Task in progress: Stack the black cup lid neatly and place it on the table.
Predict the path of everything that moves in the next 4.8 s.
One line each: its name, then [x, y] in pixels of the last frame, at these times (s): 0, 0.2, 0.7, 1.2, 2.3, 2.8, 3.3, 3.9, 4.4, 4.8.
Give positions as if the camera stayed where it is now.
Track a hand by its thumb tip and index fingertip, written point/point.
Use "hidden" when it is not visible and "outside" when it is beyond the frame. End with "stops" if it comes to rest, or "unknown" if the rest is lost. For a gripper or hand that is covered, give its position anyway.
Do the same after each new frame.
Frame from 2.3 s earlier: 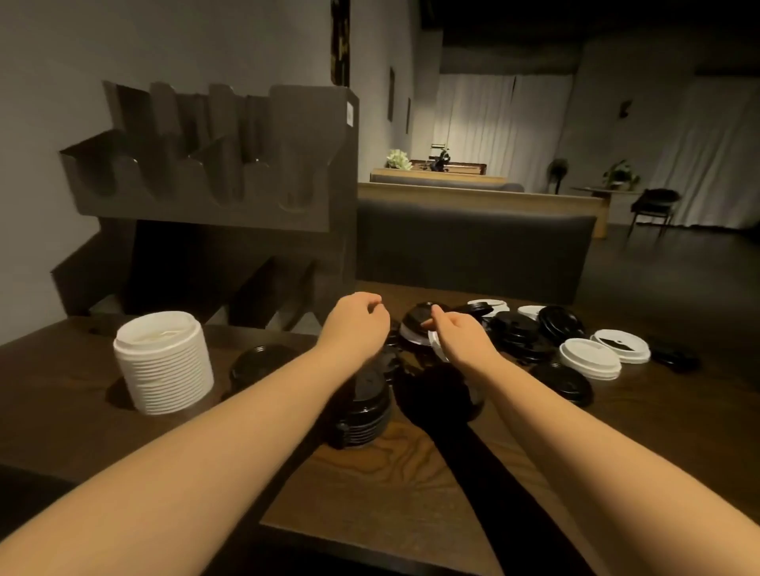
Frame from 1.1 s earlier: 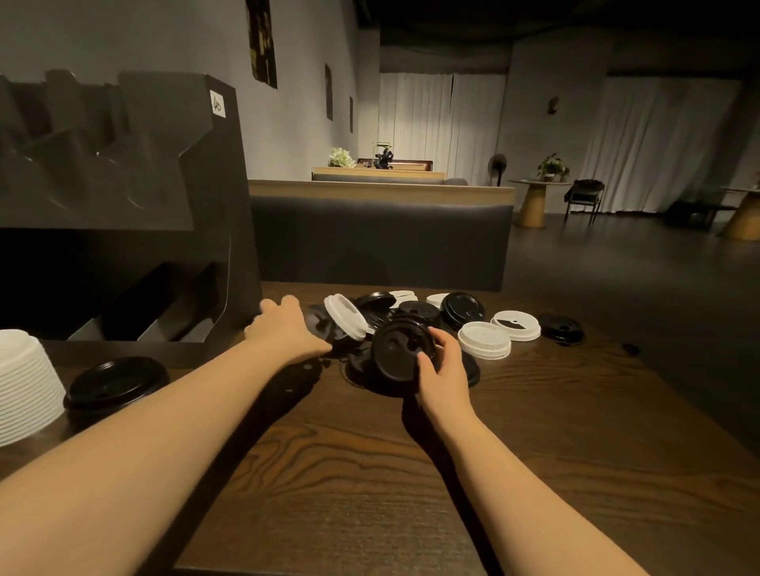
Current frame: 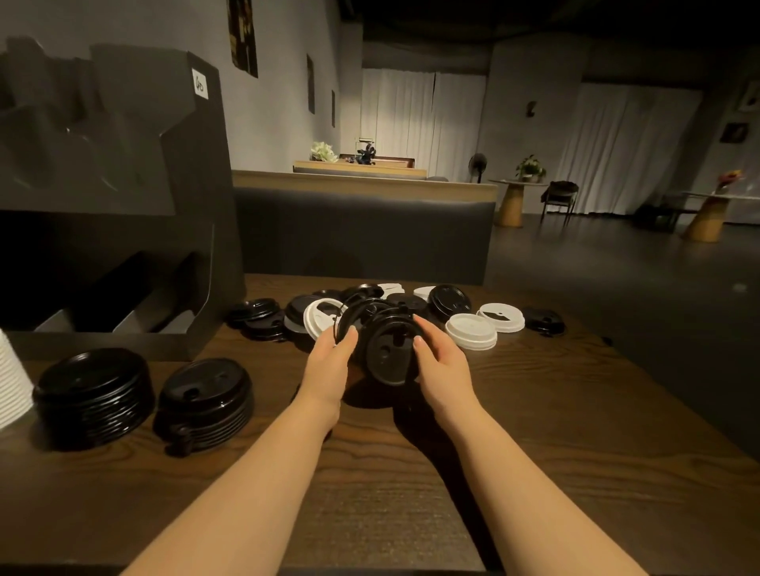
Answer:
black cup lid with stopper: [393, 349] [390, 347] [395, 346] [399, 346] [321, 332] [386, 325] [387, 329] hidden hidden hidden
black cup lid with stopper: [360, 324] [375, 328] [377, 334] [380, 334] hidden hidden hidden hidden hidden hidden
black cup lid with stopper: hidden hidden hidden hidden [373, 377] [399, 331] [397, 334] [375, 343] [245, 303] [209, 322]
left hand: [355, 328]/[364, 319] [355, 333]/[373, 331] [362, 332]/[384, 330] [354, 324]/[391, 331] [301, 320]/[300, 326] [372, 337]/[390, 335] [375, 331]/[396, 334] [375, 327]/[365, 323] [230, 265]/[232, 283] [181, 299]/[171, 317]
right hand: [417, 333]/[413, 308] [415, 332]/[411, 307] [419, 325]/[410, 304] [414, 331]/[418, 316] [361, 388]/[382, 382] [382, 337]/[413, 313] [389, 332]/[388, 334] [387, 334]/[397, 309] [270, 272]/[269, 263] [229, 294]/[218, 288]

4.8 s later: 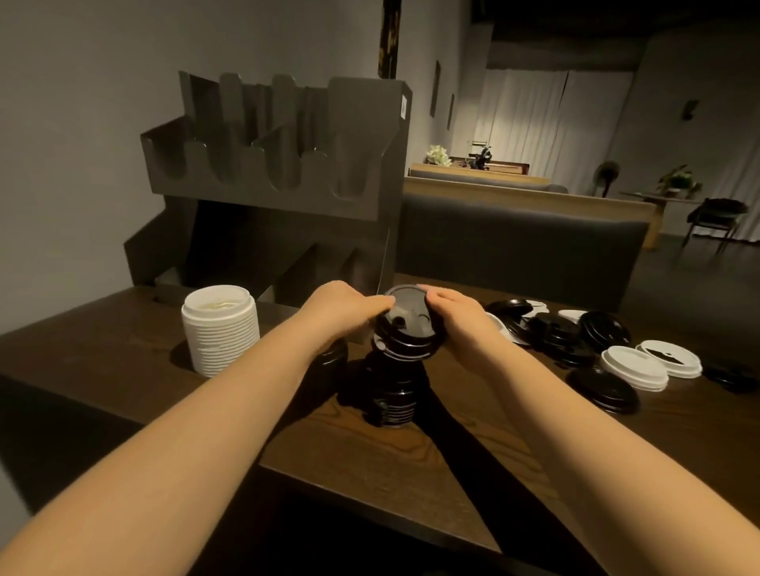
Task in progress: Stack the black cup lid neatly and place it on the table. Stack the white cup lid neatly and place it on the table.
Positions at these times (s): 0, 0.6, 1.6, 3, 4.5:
black cup lid with stopper: [408, 318] [393, 358] [408, 359] stops
white cup lid: [499, 328] [499, 328] [499, 328] [537, 343] [553, 344]
white cup lid: [634, 367] [634, 367] [634, 367] [618, 368] [613, 387]
left hand: [390, 295]/[372, 308] [384, 337]/[355, 352] [445, 290]/[424, 296] [537, 338]/[523, 333] [542, 332]/[547, 324]
right hand: [425, 296]/[411, 289] [402, 335]/[394, 353] [472, 293]/[441, 304] [590, 376]/[640, 344] [629, 353]/[645, 337]

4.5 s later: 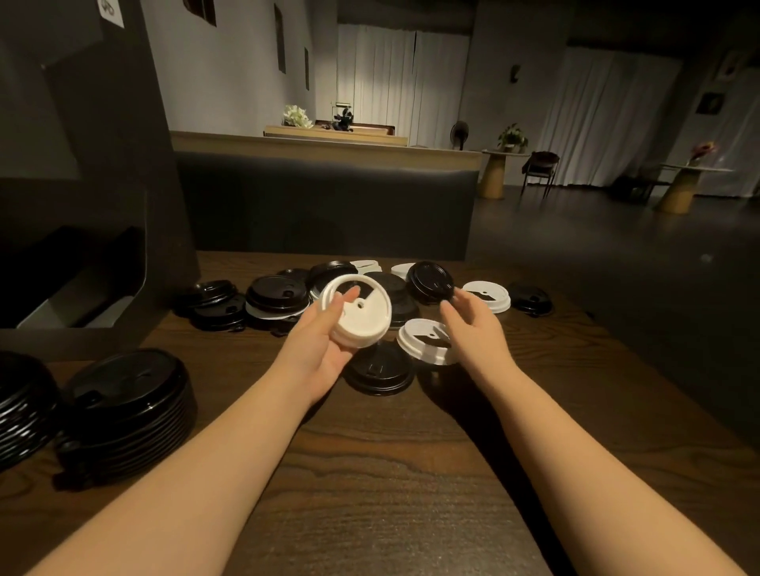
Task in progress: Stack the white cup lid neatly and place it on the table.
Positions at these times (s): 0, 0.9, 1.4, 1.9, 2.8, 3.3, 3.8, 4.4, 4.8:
white cup lid: [356, 310] [356, 306] [386, 317] [396, 319] hidden hidden hidden hidden hidden
white cup lid: [427, 341] [419, 292] [399, 318] [406, 322] [376, 291] [368, 284] [214, 253] outside outside
white cup lid: [487, 296] [487, 296] [487, 296] [487, 296] [474, 298] [435, 337] stops
left hand: [344, 299]/[355, 287] [332, 292]/[350, 288] [380, 303]/[394, 300] [396, 308]/[411, 309] [368, 294]/[368, 281] [350, 284]/[358, 276] [188, 240]/[191, 236] outside outside
right hand: [435, 303]/[452, 282] [404, 309]/[447, 268] [385, 313]/[409, 282] [418, 285]/[397, 319] [454, 310]/[471, 297] [399, 273]/[389, 279] [246, 236]/[253, 218] outside outside

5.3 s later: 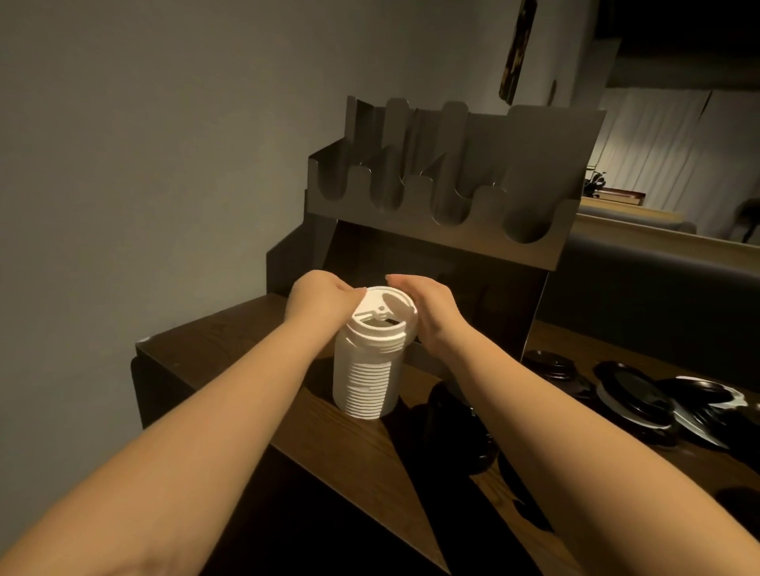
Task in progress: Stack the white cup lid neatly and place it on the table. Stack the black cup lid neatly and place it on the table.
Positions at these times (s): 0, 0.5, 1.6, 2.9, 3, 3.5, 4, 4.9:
white cup lid: [381, 312] [374, 326] [383, 332] hidden hidden hidden hidden hidden
left hand: [365, 285]/[357, 293] [350, 304]/[354, 303] [703, 321]/[660, 331] outside/[716, 404] outside/[719, 402] outside/[741, 400] [642, 373]/[567, 352] [678, 376]/[639, 374]
right hand: [388, 282]/[385, 278] [388, 310]/[383, 314] [685, 326]/[652, 339] outside outside outside [747, 373]/[746, 372] outside/[740, 411]

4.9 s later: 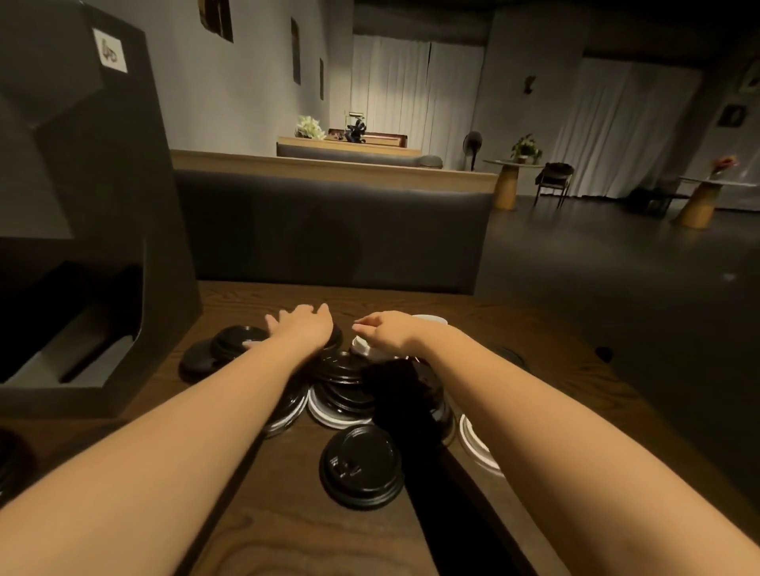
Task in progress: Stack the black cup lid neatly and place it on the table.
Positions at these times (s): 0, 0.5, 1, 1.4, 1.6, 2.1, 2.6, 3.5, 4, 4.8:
black flip-tab cup lid: [362, 466] [362, 466] [372, 465] [389, 449] [384, 434] [365, 502] outside stops
black cup lid with stopper: hidden [264, 400] [264, 400] [264, 400] [264, 400] [264, 400] [264, 402] [379, 443] hidden hidden
black cup lid with stopper: [405, 379] [405, 379] [405, 379] [405, 379] [405, 379] [405, 379] [420, 399] [398, 424] [376, 369] [338, 359]
black cup lid with stopper: [396, 376] [396, 376] [396, 376] hidden hidden hidden hidden hidden hidden [418, 404]
left hand: [318, 305]/[302, 312] [360, 411]/[370, 395] [411, 508]/[355, 415] [406, 496]/[352, 357] [373, 434]/[377, 421] [362, 426]/[372, 415] [340, 431]/[318, 432] [393, 506]/[381, 374] [352, 411]/[360, 395] [310, 395]/[316, 382]
right hand: [353, 326]/[356, 322] [399, 378]/[392, 369] [461, 425]/[448, 404] [408, 430]/[416, 396] [408, 430]/[400, 438] [427, 425]/[425, 409] [420, 439]/[416, 416] [414, 428]/[416, 394] [406, 422]/[403, 442] [405, 451]/[426, 440]

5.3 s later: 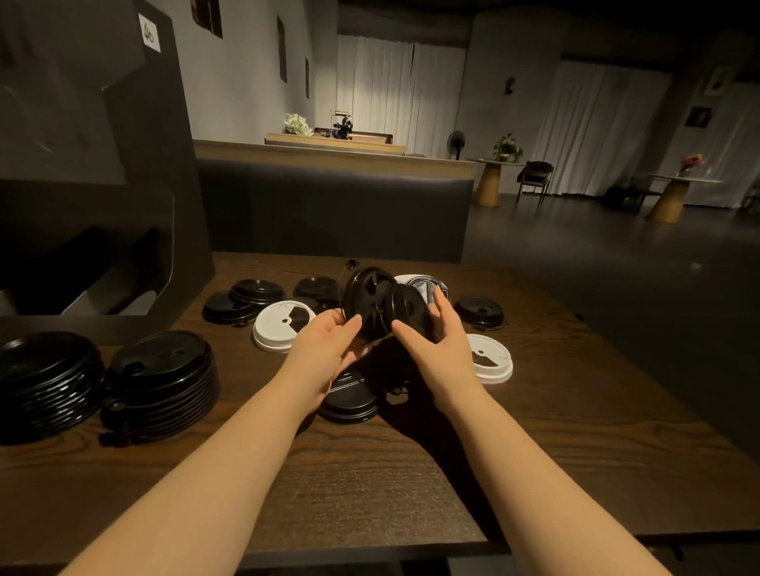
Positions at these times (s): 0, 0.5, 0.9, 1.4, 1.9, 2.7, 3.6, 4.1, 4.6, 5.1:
black cup lid with stopper: [369, 300] [388, 313] hidden hidden hidden hidden hidden hidden hidden hidden
black cup lid with stopper: [406, 314] [406, 315] [412, 321] [391, 306] [346, 296] [390, 307] hidden hidden hidden hidden
black cup lid with stopper: [400, 373] [400, 373] [400, 373] [400, 373] [402, 353] [410, 313] [402, 318] [386, 328] [379, 324] [311, 276]
left hand: [358, 318]/[370, 314] [378, 334]/[398, 316] [385, 332]/[410, 325] [371, 317]/[382, 304] [333, 304]/[339, 296] [378, 325]/[394, 309] [404, 340]/[403, 315] [382, 319]/[376, 296] [371, 315]/[372, 310] [328, 226]/[318, 257]
right hand: [394, 322]/[433, 283] [399, 312]/[418, 300] [408, 307]/[406, 319] [418, 311]/[433, 295] [384, 368]/[406, 339] [412, 308]/[425, 293] [427, 293]/[392, 336] [410, 313]/[412, 308] [405, 314]/[408, 294] [345, 238]/[325, 239]

